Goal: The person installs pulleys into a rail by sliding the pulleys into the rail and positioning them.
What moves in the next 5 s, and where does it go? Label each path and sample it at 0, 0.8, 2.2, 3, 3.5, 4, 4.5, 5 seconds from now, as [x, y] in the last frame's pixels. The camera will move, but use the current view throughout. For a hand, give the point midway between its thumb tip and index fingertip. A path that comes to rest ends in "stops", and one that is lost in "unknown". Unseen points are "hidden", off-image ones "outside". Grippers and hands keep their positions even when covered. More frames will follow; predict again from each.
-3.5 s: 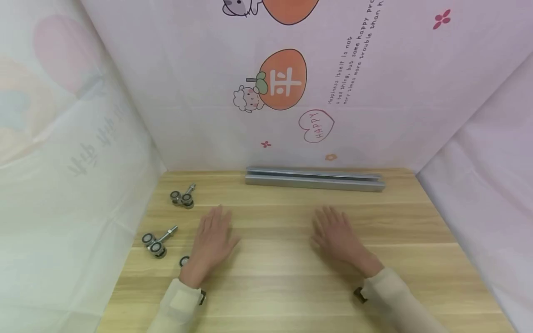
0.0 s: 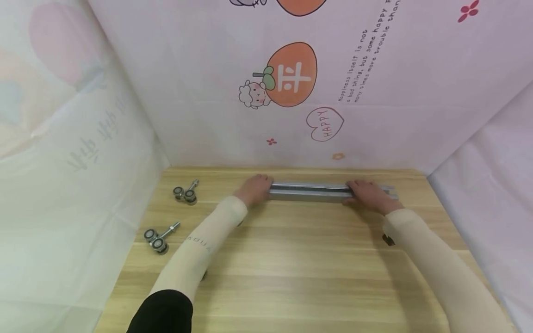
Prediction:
silver metal channel rail: [322, 192] [322, 214] [321, 238] stops
left hand: [276, 190] [271, 217] [267, 240] [254, 224] [221, 234] [221, 245] [221, 250] [219, 250]
right hand: [350, 194] [352, 214] [355, 239] [369, 230] [382, 230] stops

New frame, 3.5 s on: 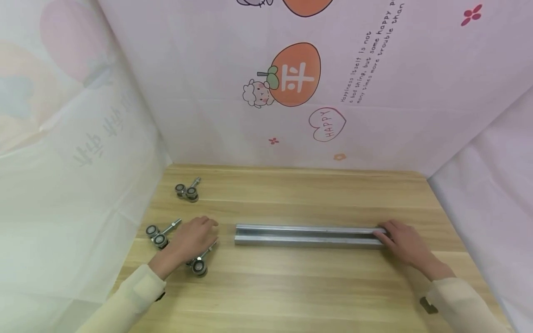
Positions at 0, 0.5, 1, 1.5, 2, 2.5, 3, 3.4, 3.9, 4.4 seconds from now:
four-wheel metal pulley with bolt: [198, 264] [198, 264] [199, 264] [200, 264] [200, 264] [203, 257] [204, 255] stops
left hand: [222, 231] [222, 242] [221, 248] [219, 247] [218, 245] [215, 236] [210, 238] [206, 245] [208, 246] [206, 251]

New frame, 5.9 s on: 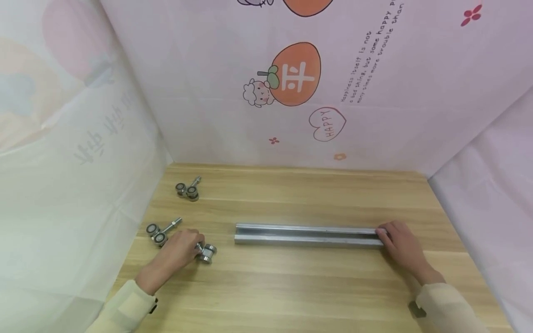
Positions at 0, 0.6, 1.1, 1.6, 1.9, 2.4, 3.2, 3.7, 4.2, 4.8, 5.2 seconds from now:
four-wheel metal pulley with bolt: [206, 253] [211, 246] [217, 238] [225, 234] [229, 233] [232, 232] [237, 231] [239, 231] [243, 231] [251, 230] [256, 230]
left hand: [203, 249] [209, 244] [215, 236] [224, 231] [227, 231] [233, 231] [238, 229] [239, 230] [242, 230] [251, 231] [255, 231]

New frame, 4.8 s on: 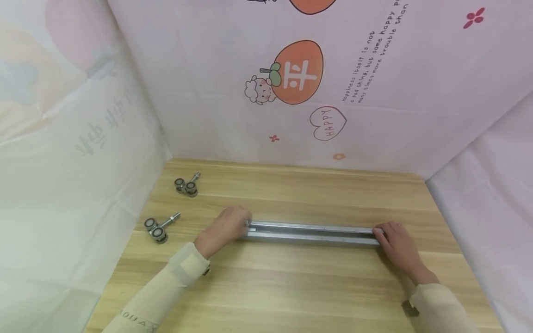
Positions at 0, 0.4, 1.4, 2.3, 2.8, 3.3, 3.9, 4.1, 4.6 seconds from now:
four-wheel metal pulley with bolt: [250, 228] [255, 228] [267, 229] [283, 230] [290, 230] [296, 231] [302, 231] [305, 231] [308, 231]
left hand: [250, 228] [254, 228] [265, 228] [280, 229] [288, 231] [294, 231] [300, 231] [302, 231] [307, 230]

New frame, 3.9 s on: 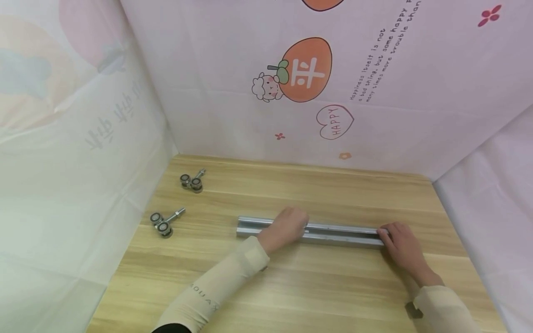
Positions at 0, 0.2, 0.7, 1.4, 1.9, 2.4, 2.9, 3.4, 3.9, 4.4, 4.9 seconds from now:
left hand: [304, 229] [306, 230] [312, 229] [312, 229] [293, 220] [270, 223] [266, 230] stops
right hand: [386, 231] [386, 231] [386, 231] [385, 231] [386, 230] [376, 222] [338, 215] [312, 223] [307, 229] [310, 230] [312, 230]

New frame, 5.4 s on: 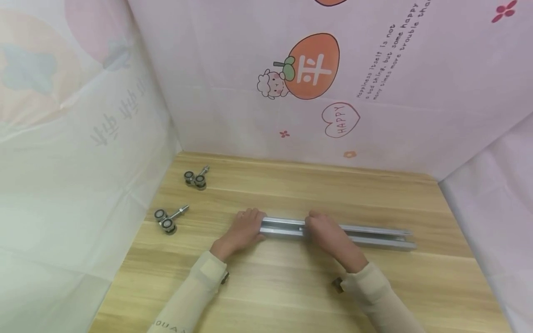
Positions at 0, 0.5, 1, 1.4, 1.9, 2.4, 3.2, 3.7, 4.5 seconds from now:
four-wheel metal pulley with bolt: [303, 228] [306, 228] [313, 229] [322, 230] [327, 231] [334, 232] [342, 233] [347, 234] [357, 235]
right hand: [316, 229] [322, 231] [329, 233] [339, 233] [344, 235] [349, 235] [354, 234] [359, 235] [367, 237]

